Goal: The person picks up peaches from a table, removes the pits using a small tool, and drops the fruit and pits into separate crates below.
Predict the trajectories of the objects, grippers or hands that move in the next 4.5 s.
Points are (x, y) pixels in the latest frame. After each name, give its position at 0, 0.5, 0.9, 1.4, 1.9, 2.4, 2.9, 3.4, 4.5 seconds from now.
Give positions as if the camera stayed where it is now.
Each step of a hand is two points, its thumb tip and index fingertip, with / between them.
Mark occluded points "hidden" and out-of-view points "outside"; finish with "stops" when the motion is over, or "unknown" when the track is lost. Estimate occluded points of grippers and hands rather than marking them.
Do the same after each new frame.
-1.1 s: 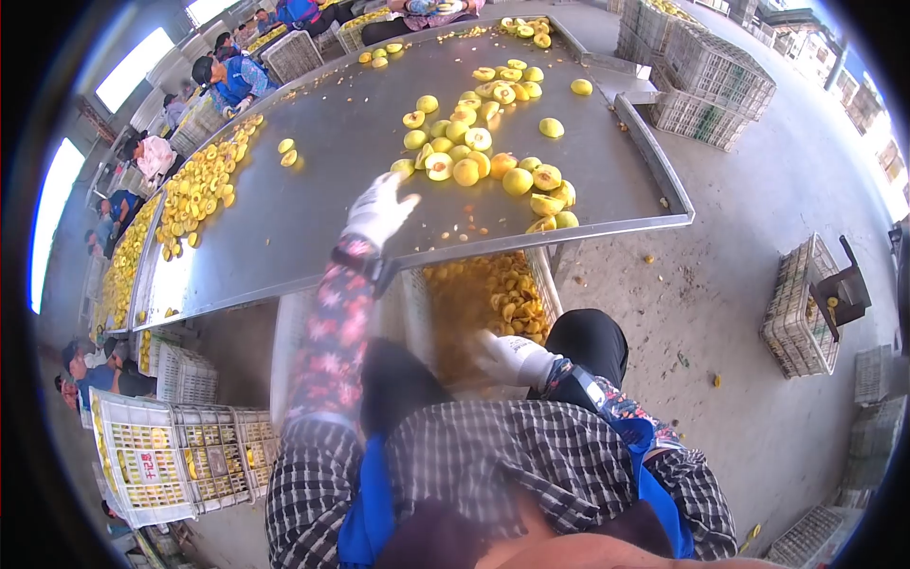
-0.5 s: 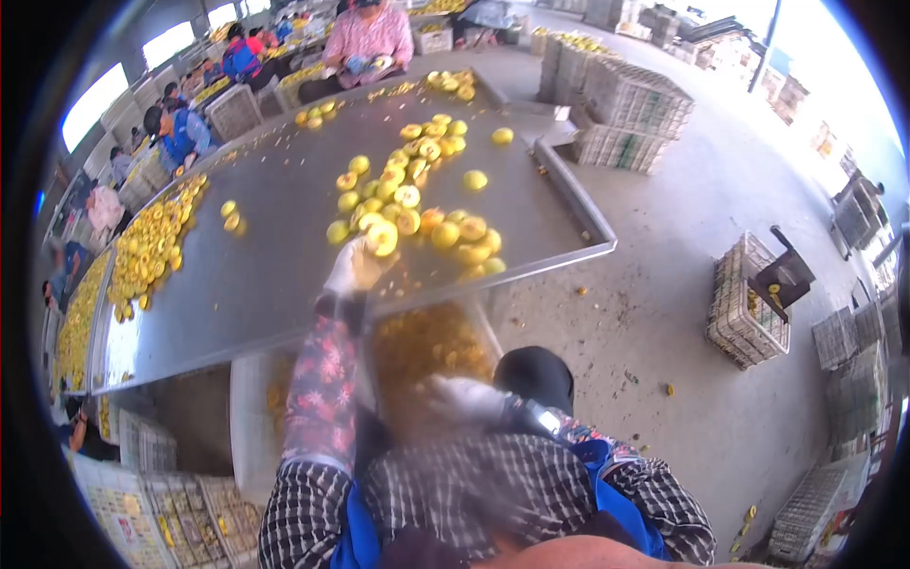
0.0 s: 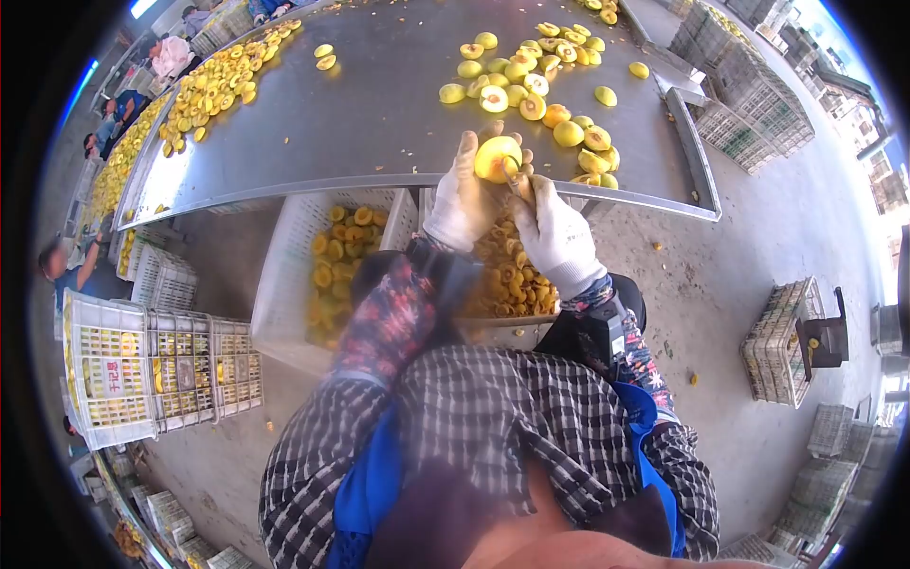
yellow peach half: (498, 158) (496, 180) (488, 179) hidden hidden hidden hidden hidden hidden
small pitting tool: (518, 181) (501, 206) (498, 229) (528, 249) (549, 168) (498, 166) (487, 165) (487, 169) (640, 185)
pile of unpitted peach halves: (537, 88) (537, 88) (537, 88) (537, 88) (537, 88) (537, 88) (537, 88) (537, 88) (526, 57)
left hand: (462, 130)/(498, 129) (476, 145)/(507, 158) (471, 144)/(492, 155) (338, 128)/(339, 131) (331, 314)/(320, 307) (352, 352)/(354, 353) (334, 271)/(323, 254) (344, 305)/(340, 299) (559, 78)/(576, 64)
right hand: (519, 206)/(529, 184) (501, 222)/(505, 203) (518, 225)/(503, 244) (532, 267)/(534, 253) (543, 177)/(545, 155) (505, 165)/(504, 154) (505, 160)/(508, 153) (499, 158)/(503, 148) (634, 185)/(630, 178)

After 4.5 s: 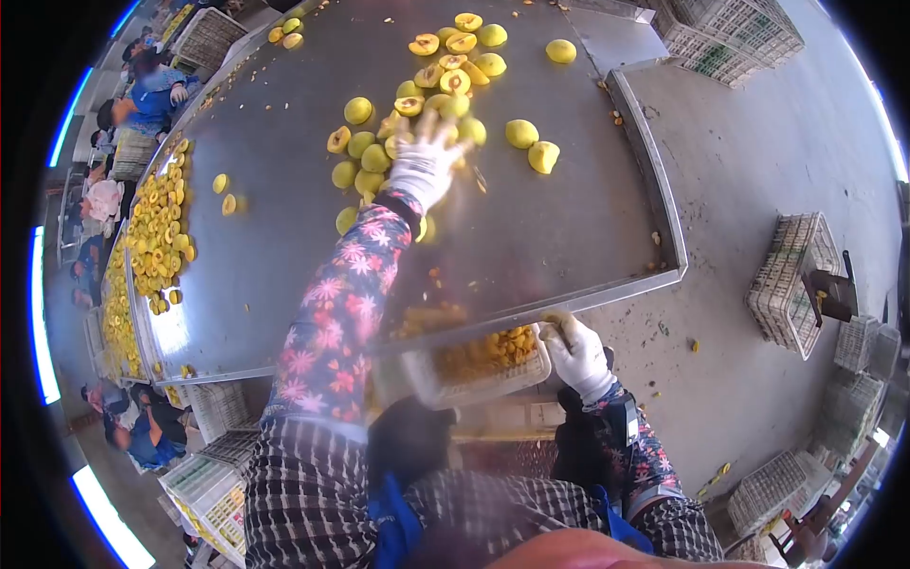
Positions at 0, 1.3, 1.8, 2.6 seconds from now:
pile of unpitted peach halves: (417, 121) (380, 48) (412, 11) outside
left hand: (453, 176)/(467, 146) (373, 80)/(325, 80) (454, 63)/(436, 41) (541, 74)/(522, 51)
right hand: (550, 335)/(548, 321) (427, 60)/(428, 21) (463, 11)/outside (637, 130)/(639, 125)

